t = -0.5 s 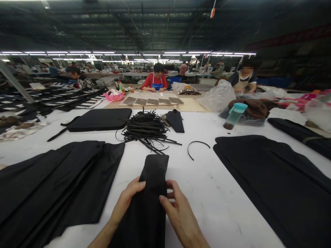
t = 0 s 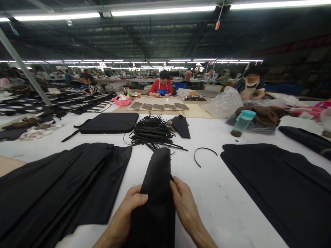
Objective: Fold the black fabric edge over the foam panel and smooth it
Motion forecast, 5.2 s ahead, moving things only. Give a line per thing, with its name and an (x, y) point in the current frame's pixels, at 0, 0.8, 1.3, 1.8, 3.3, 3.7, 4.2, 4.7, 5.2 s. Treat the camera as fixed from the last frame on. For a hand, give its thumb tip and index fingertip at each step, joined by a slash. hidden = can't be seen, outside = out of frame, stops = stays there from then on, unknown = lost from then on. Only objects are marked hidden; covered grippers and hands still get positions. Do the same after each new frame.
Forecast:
black fabric panel with slit: (154, 207) (141, 210) (143, 208) (151, 207) (170, 244) outside outside (170, 247) outside
left hand: (145, 195)/(148, 188) (136, 173)/(141, 171) (140, 168)/(141, 181) (114, 175)/(118, 176) outside/(169, 221) outside outside (120, 234)/(123, 228) (150, 190)/(151, 192)
right hand: (172, 180)/(171, 191) (164, 179)/(171, 192) (162, 174)/(162, 184) (194, 169)/(197, 179) (217, 196)/(215, 188) outside unknown

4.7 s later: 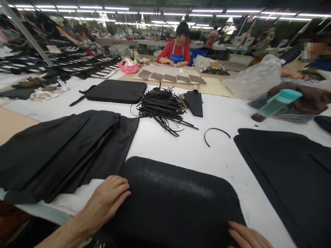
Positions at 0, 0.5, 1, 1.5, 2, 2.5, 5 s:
black fabric panel with slit: (173, 210) (167, 208) (165, 210) (167, 210) (171, 212) (171, 209) (179, 205)
left hand: (129, 193)/(132, 189) (157, 161)/(158, 163) (159, 165)/(155, 168) (159, 159)/(154, 164) (140, 165)/(139, 162) (139, 165)/(135, 162) (140, 162)/(138, 158)

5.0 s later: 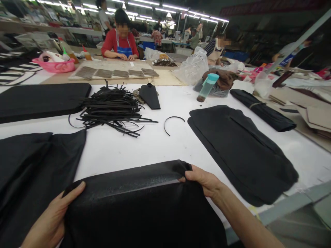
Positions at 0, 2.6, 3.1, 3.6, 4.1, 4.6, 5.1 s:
black fabric panel with slit: (142, 215) (140, 209) (143, 208) (149, 210) (146, 211) (142, 196) (140, 209)
left hand: (90, 188)/(88, 184) (88, 196)/(93, 182) (72, 192)/(86, 182) (76, 218)/(102, 192) (75, 215)/(101, 192) (79, 212)/(98, 192) unknown

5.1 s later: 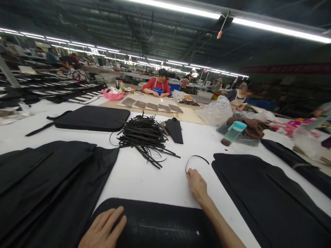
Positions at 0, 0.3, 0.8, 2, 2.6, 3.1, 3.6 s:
thin black strip: (192, 156) (153, 193) outside (158, 235) (161, 235) stops
right hand: (189, 175)/(188, 177) (176, 218)/(177, 229) outside (199, 236)/outside (199, 238)/outside (199, 238)/outside (200, 236)/(203, 247)

